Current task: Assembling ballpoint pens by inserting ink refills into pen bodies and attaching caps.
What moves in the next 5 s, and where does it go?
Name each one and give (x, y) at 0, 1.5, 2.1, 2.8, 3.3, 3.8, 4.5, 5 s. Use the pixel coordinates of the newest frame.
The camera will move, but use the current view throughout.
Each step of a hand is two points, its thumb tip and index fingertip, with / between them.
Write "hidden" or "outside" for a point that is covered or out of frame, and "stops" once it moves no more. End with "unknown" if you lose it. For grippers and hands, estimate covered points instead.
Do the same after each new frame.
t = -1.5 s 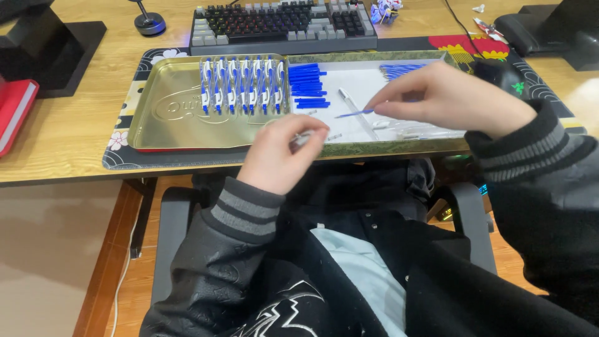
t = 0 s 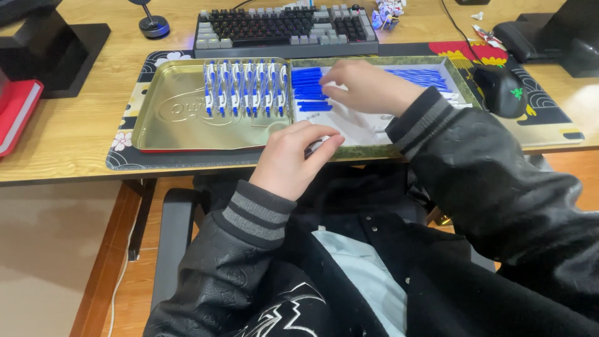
clear pen barrel with white clip: (316, 143) (313, 142) (334, 152) (329, 153) (333, 156) (330, 154) stops
blue pen plunger tube: hidden (330, 84) (363, 137) (388, 128) (380, 136) (370, 137) (359, 145) (356, 148)
left hand: (337, 140)/(339, 139) (335, 137)/(336, 135) (359, 144)/(361, 138) (353, 146)/(358, 142) (360, 151)/(363, 144) (354, 148)/(357, 143) (356, 151)/(359, 139) (356, 155)/(356, 144)
right hand: (322, 87)/(321, 88) (337, 84)/(340, 83) (358, 157)/(361, 149) (376, 137)/(382, 129) (369, 142)/(370, 141) (388, 130)/(383, 130) (364, 149)/(358, 147) (363, 152)/(358, 153)

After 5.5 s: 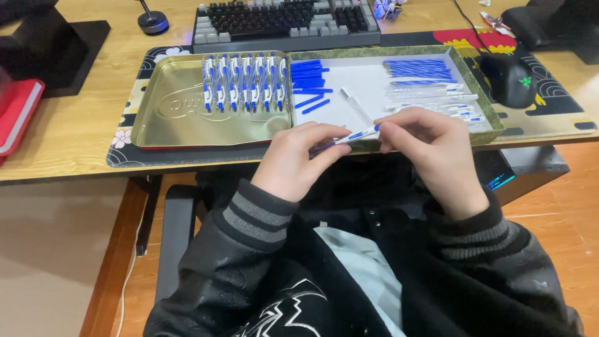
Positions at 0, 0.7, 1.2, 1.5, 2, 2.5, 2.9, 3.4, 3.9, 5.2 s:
clear pen barrel with white clip: (339, 141) (353, 147) (355, 153) (352, 151) (352, 152) (353, 153) (343, 139) (174, 70) (183, 86) hidden
blue pen plunger tube: (372, 130) (390, 144) (394, 151) (391, 148) (391, 150) (394, 151) (381, 133) (182, 63) (186, 79) hidden
left hand: (346, 147)/(348, 133) (355, 151)/(363, 140) (359, 156)/(364, 142) (361, 158)/(366, 142) (361, 159)/(365, 143) (363, 159)/(367, 144) (344, 143)/(350, 133) (169, 77)/(170, 73) (187, 97)/(175, 98) (201, 79)/(201, 80)
right hand: (382, 127)/(378, 130) (403, 132)/(370, 138) (413, 128)/(372, 147) (402, 132)/(371, 144) (398, 131)/(371, 149) (400, 134)/(375, 151) (424, 117)/(369, 123) (396, 122)/(370, 128) (388, 127)/(366, 133) (432, 85)/(419, 96)

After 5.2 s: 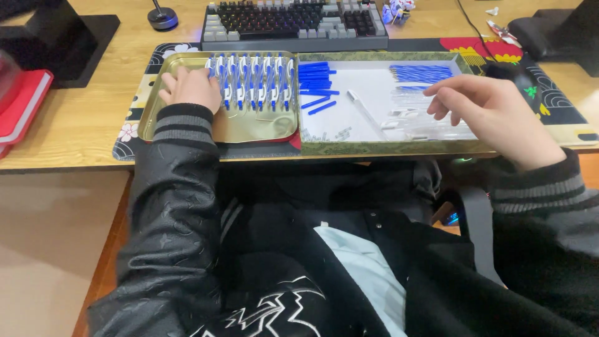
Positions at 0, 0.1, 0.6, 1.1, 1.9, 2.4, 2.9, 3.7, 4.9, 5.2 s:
clear pen barrel with white clip: hidden hidden hidden (439, 133) (337, 84) (281, 91) (285, 94) (265, 116) (306, 133) hidden
left hand: (211, 77)/(210, 78) (215, 78)/(209, 80) (222, 74)/(209, 80) (224, 73)/(211, 81) (319, 97)/(329, 81) (255, 78)/(263, 74) (262, 81)/(271, 80) (274, 84)/(292, 67) (336, 123)/(342, 125) (334, 119)/(343, 122)
right hand: (441, 92)/(427, 102) (435, 96)/(424, 102) (418, 120)/(421, 122) (423, 133)/(419, 136) (388, 61)/(384, 63) (330, 130)/(331, 127) (340, 132)/(337, 136) (351, 114)/(341, 104) (341, 118)/(330, 102) (364, 78)/(358, 73)

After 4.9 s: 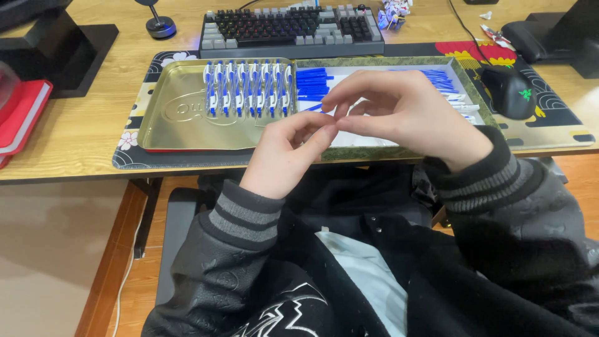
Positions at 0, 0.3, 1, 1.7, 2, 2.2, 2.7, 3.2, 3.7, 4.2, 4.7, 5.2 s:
clear pen barrel with white clip: (304, 139) hidden hidden hidden hidden hidden hidden hidden (311, 135) (309, 137) (324, 144) (313, 137)
thin blue ink refill: hidden hidden hidden hidden hidden hidden (413, 98) (407, 85) (399, 70) (364, 121) (336, 139) hidden
left hand: (334, 128)/(340, 130) (332, 124)/(341, 127) (337, 131)/(345, 135) (336, 131)/(345, 135) (334, 132)/(343, 135) (333, 131)/(342, 134) (333, 132)/(342, 135) (333, 131)/(341, 135) (332, 127)/(339, 124) (332, 128)/(333, 131) (346, 143)/(347, 137) (336, 134)/(337, 130)
right hand: (339, 123)/(327, 107) (360, 83)/(354, 78) (401, 83)/(405, 88) (401, 88)/(406, 84) (402, 87)/(408, 85) (408, 87)/(415, 92) (415, 94)/(417, 100) (419, 90)/(422, 93) (398, 73)/(397, 76) (375, 128)/(359, 125) (347, 135)/(360, 135) (321, 117)/(323, 109)

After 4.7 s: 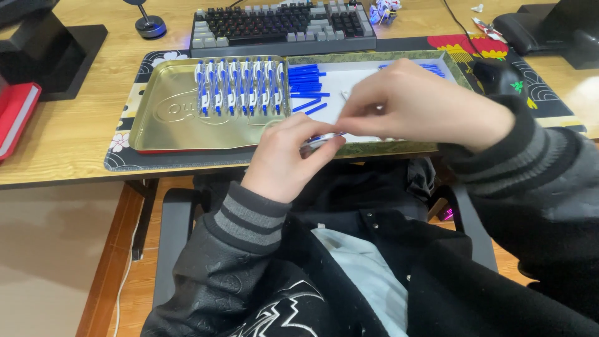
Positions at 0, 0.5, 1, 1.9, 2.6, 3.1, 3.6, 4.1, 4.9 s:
clear pen barrel with white clip: (316, 141) (304, 134) (306, 137) (328, 158) (328, 157) (326, 154) (324, 155) (330, 153) (339, 150)
blue pen plunger tube: (314, 110) (315, 110) (324, 107) (382, 142) (378, 138) (370, 137) (358, 144) (365, 147) (376, 150)
left hand: (338, 140)/(339, 134) (327, 132)/(329, 127) (330, 134)/(331, 129) (357, 149)/(361, 152) (356, 151)/(359, 150) (352, 149)/(358, 146) (353, 151)/(358, 147) (358, 152)/(362, 147) (350, 156)/(352, 148)
right hand: (338, 132)/(351, 132) (314, 115)/(315, 106) (330, 107)/(329, 104) (368, 150)/(364, 146) (381, 143)/(376, 132) (381, 138)/(387, 127) (366, 150)/(359, 143) (366, 153)/(362, 149) (382, 152)/(369, 148)

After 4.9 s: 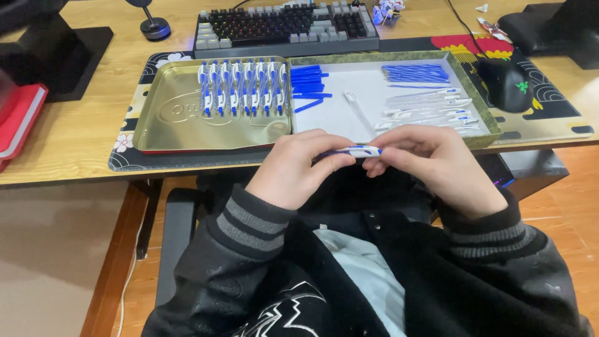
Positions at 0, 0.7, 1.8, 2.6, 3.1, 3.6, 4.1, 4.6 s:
clear pen barrel with white clip: (339, 152) (342, 142) (340, 148) (176, 88) (176, 101) (195, 90) stops
blue pen plunger tube: (376, 152) (374, 141) (375, 148) (151, 99) hidden hidden hidden hidden
left hand: (351, 157)/(353, 150) (345, 148)/(353, 140) (350, 154)/(354, 144) (175, 89)/(175, 85) (169, 113)/(168, 110) (192, 98)/(193, 98) (197, 93)/(196, 93) (203, 92)/(212, 86)
right hand: (382, 154)/(369, 149) (395, 122)/(352, 136) (382, 142)/(356, 145) (384, 127)/(355, 129) (379, 132)/(352, 133) (383, 134)/(359, 138) (414, 103)/(411, 101) (415, 108)/(412, 101)

